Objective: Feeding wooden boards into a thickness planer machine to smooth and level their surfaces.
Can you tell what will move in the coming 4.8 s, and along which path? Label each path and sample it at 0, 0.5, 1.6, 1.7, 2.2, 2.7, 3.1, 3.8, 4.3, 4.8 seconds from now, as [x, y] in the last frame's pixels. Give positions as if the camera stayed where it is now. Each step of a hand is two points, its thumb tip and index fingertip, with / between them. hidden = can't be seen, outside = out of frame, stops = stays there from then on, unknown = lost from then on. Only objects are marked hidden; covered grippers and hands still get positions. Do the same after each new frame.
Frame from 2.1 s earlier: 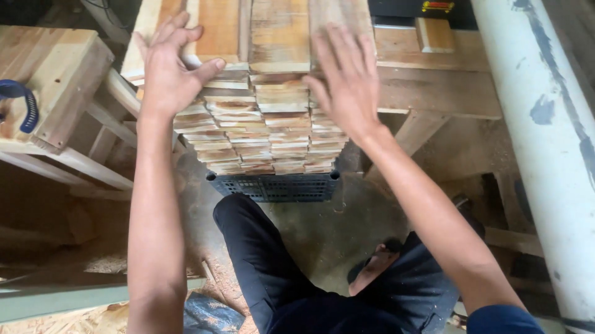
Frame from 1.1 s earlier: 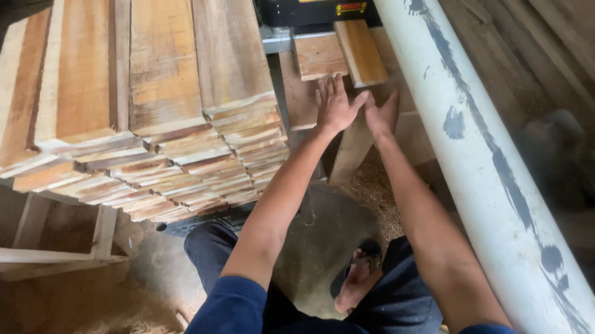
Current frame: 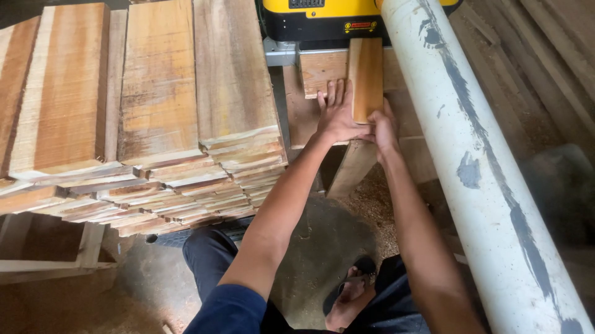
orange board with one pale edge: [366, 80] [350, 89] [100, 83] [104, 88] [117, 82] [135, 104] stops
greenish-grey speckled board: hidden hidden [342, 63] [342, 63] [342, 63] [342, 63] [342, 63] [359, 77] [364, 80] [365, 81]
left hand: [371, 131]/[350, 80] [365, 124]/[343, 100] [51, 102]/[55, 106] [42, 104]/[62, 117] [40, 103]/[66, 110] [339, 142]/[334, 123] [375, 102]/[340, 71] [383, 98]/[334, 66] [377, 97]/[340, 74] [376, 96]/[342, 76]
right hand: [370, 116]/[380, 95] [371, 117]/[374, 103] [127, 157]/[164, 73] [131, 168]/[164, 88] [135, 158]/[159, 87] [331, 124]/[339, 103] [355, 99]/[397, 87] [361, 88]/[389, 74] [360, 90]/[387, 77] [361, 95]/[375, 83]

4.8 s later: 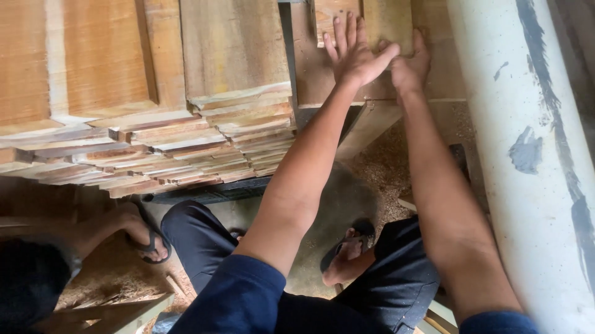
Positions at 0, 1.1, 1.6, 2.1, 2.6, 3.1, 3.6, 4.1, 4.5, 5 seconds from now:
greenish-grey speckled board: [388, 23] outside outside outside outside stops
left hand: [399, 45]/[359, 17] [360, 27]/outside [241, 27]/outside unknown
right hand: [380, 42]/[399, 27] [351, 6]/outside outside outside/[226, 4] [302, 7]/[303, 25] [358, 114]/[383, 98] [370, 72]/[402, 60] [382, 35]/[426, 21] [386, 29]/[408, 18] [384, 38]/[403, 27]

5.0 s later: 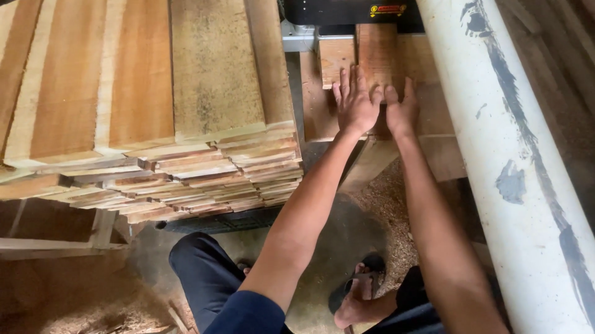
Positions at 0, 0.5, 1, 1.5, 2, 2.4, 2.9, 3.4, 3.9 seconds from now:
reddish-brown board: [379, 60] [379, 64] [381, 67] [381, 73] [377, 77] [378, 93] [378, 118] [344, 59] [191, 43]
left hand: [380, 89]/[360, 68] [381, 94]/[360, 72] [380, 100]/[359, 76] [377, 108]/[355, 86] [376, 110]/[355, 90] [374, 125]/[354, 102] [378, 141]/[358, 116] [350, 113]/[316, 66] [220, 62]/[184, 33]
right hand: [391, 86]/[408, 77] [390, 93]/[408, 83] [392, 97]/[398, 88] [388, 107]/[401, 95] [390, 109]/[403, 99] [389, 120]/[402, 111] [395, 135]/[403, 123] [380, 109]/[392, 81] [245, 68]/[248, 32]

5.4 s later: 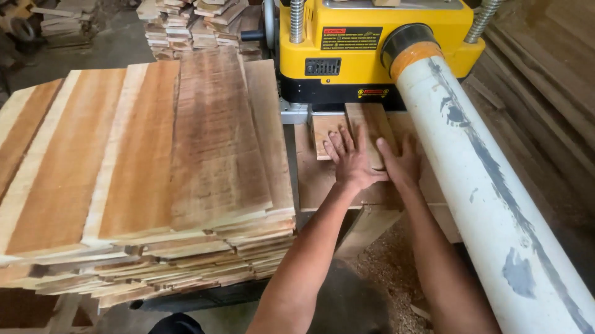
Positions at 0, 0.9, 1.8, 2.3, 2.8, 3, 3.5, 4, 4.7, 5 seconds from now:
tan rippled board with brown centre stripe: [372, 132] [371, 147] [376, 174] [380, 161] [361, 135] [350, 127] [74, 149] [89, 160] [85, 169] [85, 169]
left hand: [391, 173]/[354, 125] [385, 201]/[361, 153] [394, 236]/[363, 181] [405, 236]/[369, 172] [396, 228]/[351, 145] [385, 228]/[337, 141] [173, 252]/[71, 152] [110, 223]/[81, 159] [313, 279]/[329, 267] [385, 206]/[377, 178]
right hand: [383, 135]/[410, 130] [371, 175]/[389, 157] [375, 204]/[402, 177] [384, 196]/[417, 163] [371, 171]/[405, 130] [364, 170]/[396, 126] [85, 210]/[97, 151] [81, 256]/[91, 217] [334, 244]/[336, 220] [379, 195]/[405, 177]

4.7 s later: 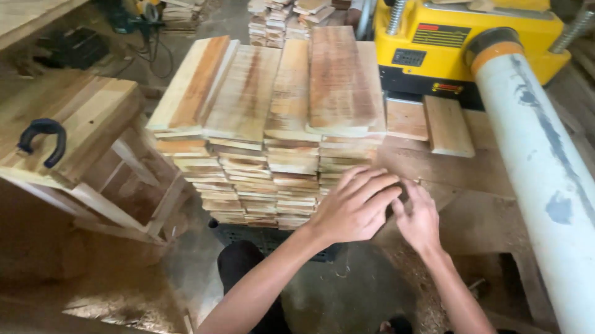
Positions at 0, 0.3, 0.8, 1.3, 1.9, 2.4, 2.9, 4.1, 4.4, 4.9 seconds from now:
plain pale yellowish board: [448, 126] [448, 126] [462, 112] [458, 119] [457, 127] [456, 138] [446, 166] [345, 78] stops
left hand: [383, 201]/[400, 190] [444, 178]/[441, 154] [467, 161]/[431, 118] [461, 163]/[438, 125] [455, 167]/[437, 129] [449, 196]/[434, 145] [444, 225]/[425, 171] [359, 121]/[325, 80] [395, 122]/[402, 76] [472, 172]/[443, 127]
right hand: [393, 199]/[399, 180] [440, 170]/[467, 162] [468, 132]/[488, 132] [452, 142]/[471, 135] [447, 150]/[468, 141] [444, 170]/[463, 160] [438, 197]/[459, 181] [357, 101]/[367, 95] [412, 105]/[409, 116] [438, 165]/[477, 145]

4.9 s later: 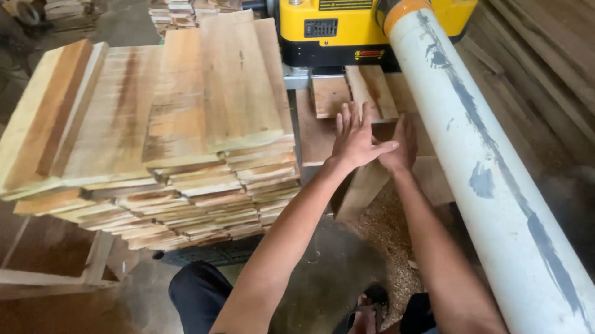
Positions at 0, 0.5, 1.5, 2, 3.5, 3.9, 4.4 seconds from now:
cream board with reddish streak: [372, 92] [372, 87] [366, 108] [352, 118] [253, 90] stops
left hand: [400, 146]/[366, 103] [380, 136]/[365, 95] [373, 153]/[359, 116] [367, 171]/[349, 132] [364, 168]/[354, 155] [354, 167]/[345, 152] [368, 134]/[347, 107]
right hand: [371, 141]/[403, 113] [368, 136]/[392, 100] [381, 133]/[389, 124] [369, 142]/[371, 132] [351, 142]/[343, 138] [360, 145]/[367, 139] [367, 118]/[397, 111]

